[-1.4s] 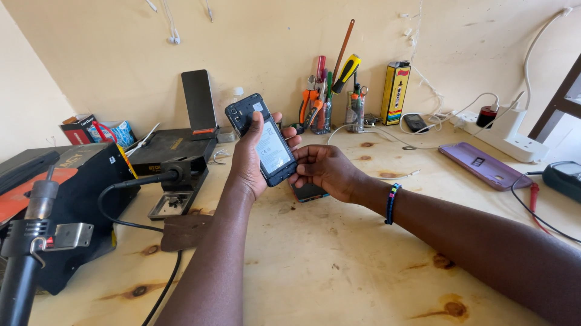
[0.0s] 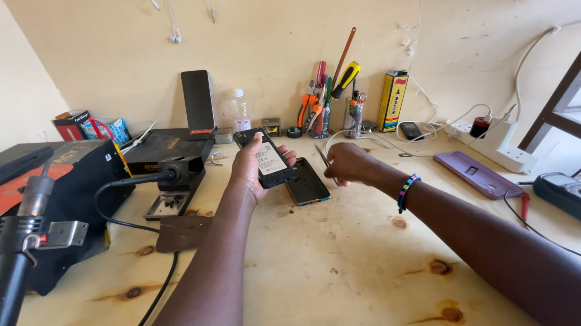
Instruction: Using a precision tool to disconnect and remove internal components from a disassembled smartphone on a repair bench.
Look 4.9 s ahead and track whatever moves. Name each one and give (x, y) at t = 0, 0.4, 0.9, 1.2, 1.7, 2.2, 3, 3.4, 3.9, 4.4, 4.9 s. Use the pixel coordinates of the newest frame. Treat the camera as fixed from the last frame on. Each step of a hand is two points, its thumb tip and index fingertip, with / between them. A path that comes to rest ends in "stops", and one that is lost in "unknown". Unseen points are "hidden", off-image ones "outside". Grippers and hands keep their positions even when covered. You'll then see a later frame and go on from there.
black smartphone with exposed battery: (264, 158) (259, 158) (253, 153) (252, 151) (246, 151) (246, 150) (251, 152) (248, 153) (250, 159) stops
metal tweezers: (327, 165) (311, 138) (296, 162) (297, 182) (298, 183) (302, 175) (306, 173) (305, 182) (293, 203) stops
small black plastic inner cover piece: (277, 178) (269, 171) (267, 172) (268, 172) (270, 172) (272, 170) (278, 169) (270, 168) (265, 172) stops
left hand: (262, 134)/(268, 140) (243, 144)/(258, 147) (223, 130)/(260, 135) (219, 128)/(259, 134) (225, 125)/(248, 136) (228, 124)/(245, 134) (237, 126)/(246, 135) (221, 129)/(250, 132) (214, 141)/(257, 146) stops
right hand: (326, 175)/(326, 163) (295, 149)/(293, 145) (279, 169)/(273, 166) (277, 176)/(268, 173) (278, 181)/(270, 177) (282, 179)/(273, 176) (294, 167)/(285, 165) (290, 175)/(284, 169) (277, 194)/(269, 188) stops

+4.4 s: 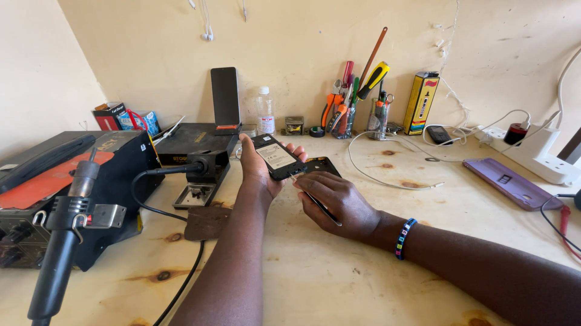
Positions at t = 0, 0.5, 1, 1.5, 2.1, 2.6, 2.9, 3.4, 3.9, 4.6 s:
metal tweezers: (318, 201) (318, 199) (319, 199) (312, 201) (329, 182) (322, 193) (322, 183) (310, 191) (315, 160) (375, 143)
small black plastic inner cover piece: (289, 170) (288, 172) (288, 184) (283, 177) (280, 174) (281, 175) (280, 175) (289, 175) (300, 175) (337, 158)
left hand: (241, 136)/(283, 143) (242, 133)/(284, 141) (251, 133)/(290, 144) (253, 140)/(291, 148) (251, 138)/(291, 147) (254, 137)/(293, 145) (254, 140)/(287, 146) (249, 135)/(284, 144) (255, 135)/(287, 140) (256, 134)/(288, 142)
right hand: (301, 193)/(293, 187) (301, 192)/(294, 185) (303, 195)/(292, 192) (302, 197)/(290, 194) (312, 174)/(304, 169) (308, 186)/(299, 184) (306, 178)/(298, 172) (293, 184)/(295, 182) (304, 165)/(294, 156) (354, 154)/(351, 145)

